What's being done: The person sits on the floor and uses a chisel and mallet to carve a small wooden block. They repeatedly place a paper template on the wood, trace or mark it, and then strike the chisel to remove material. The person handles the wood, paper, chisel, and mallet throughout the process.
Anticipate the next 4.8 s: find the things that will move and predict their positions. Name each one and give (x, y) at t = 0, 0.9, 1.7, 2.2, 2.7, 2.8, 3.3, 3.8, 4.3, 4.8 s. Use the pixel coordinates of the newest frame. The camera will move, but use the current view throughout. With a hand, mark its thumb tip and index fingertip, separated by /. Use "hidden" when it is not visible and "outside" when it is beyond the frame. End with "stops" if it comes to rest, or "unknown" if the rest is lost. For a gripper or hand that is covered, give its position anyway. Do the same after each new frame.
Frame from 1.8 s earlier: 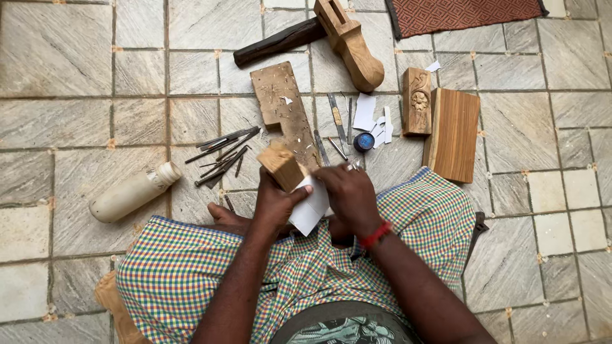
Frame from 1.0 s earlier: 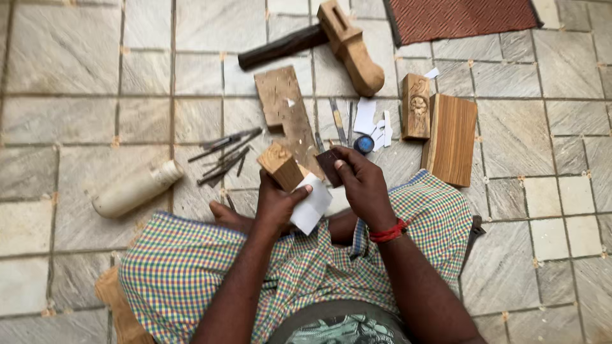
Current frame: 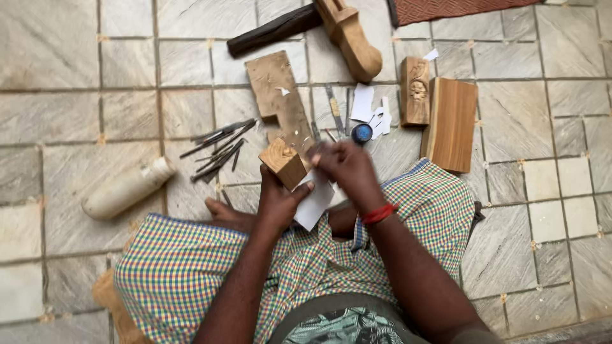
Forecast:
carved wooden furniture leg: (286, 165) (287, 173) (288, 175) (288, 171) (231, 158) (226, 156) (235, 162) (226, 159) stops
white paper template: (314, 201) (313, 203) (313, 208) (313, 207) (332, 153) (308, 161) (289, 163) (295, 159) (288, 159) (289, 159)
small dark brown sandpaper piece: (317, 155) (316, 151) hidden hidden (345, 175) stops
dark flat steel chisel: (317, 134) (317, 134) (317, 134) (317, 134) (317, 134) (317, 134) (317, 134) (317, 134) (316, 139) (289, 118)
left hand: (311, 187)/(281, 162) (312, 189)/(278, 160) (312, 194)/(288, 170) (310, 185)/(280, 162) (220, 124)/(206, 135) (221, 122)/(211, 128) (236, 131)/(231, 148) (290, 166)/(283, 154) (291, 170)/(291, 149) (291, 171)/(289, 154)
right hand: (317, 161)/(323, 157) (309, 147)/(315, 154) (324, 181)/(318, 172) (320, 181)/(322, 178) (356, 139)/(354, 136) (327, 142)/(324, 138) (338, 133)/(339, 125) (327, 143)/(335, 143) (333, 162)/(339, 153) (306, 131)/(308, 120)

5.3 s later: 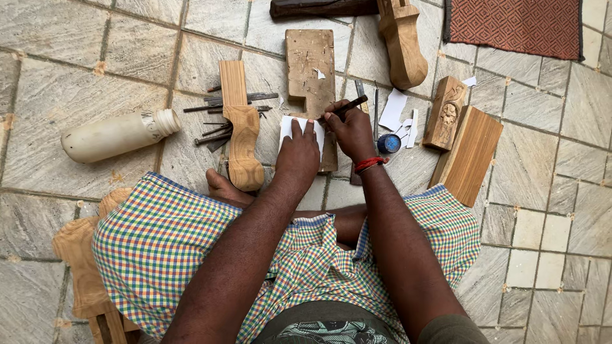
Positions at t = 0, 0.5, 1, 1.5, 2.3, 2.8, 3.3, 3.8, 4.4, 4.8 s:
carved wooden furniture leg: (242, 124) (242, 124) (242, 124) (242, 124) (242, 124) (242, 124) (249, 123) (255, 128) (336, 119) (315, 124)
white paper template: (302, 137) (303, 136) (302, 135) (300, 133) (309, 134) (298, 154) (362, 128) (389, 137) (365, 136) (325, 120)
dark flat steel chisel: (343, 108) (341, 109) (348, 113) (349, 123) (372, 141) (377, 124) (373, 139) (370, 153) hidden hidden
left hand: (304, 156)/(306, 134) (305, 155)/(307, 133) (308, 155)/(307, 134) (307, 154)/(305, 129) (298, 131)/(303, 120) (306, 142)/(301, 118) (284, 123)/(294, 110) (245, 134)/(260, 110) (308, 127)/(274, 93) (332, 161)/(317, 130)
right hand: (328, 114)/(327, 113) (328, 117)/(328, 114) (332, 121)/(332, 120) (333, 125)/(332, 124) (361, 140)/(362, 133) (357, 138)/(356, 128) (385, 135)/(381, 133) (418, 143)/(416, 132) (389, 134)/(386, 126) (338, 117)/(344, 110)

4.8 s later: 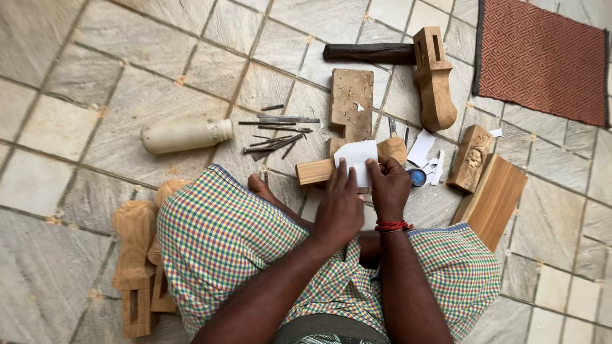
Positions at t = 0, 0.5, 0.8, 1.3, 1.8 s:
left hand: (361, 198)/(350, 169) (363, 192)/(340, 164) (364, 186)/(339, 162) (355, 183)/(337, 162) (337, 157)/(334, 145)
right hand: (370, 160)/(375, 155) (365, 159)/(368, 149) (363, 160)/(366, 147) (357, 159)/(361, 149) (353, 162)/(357, 149)

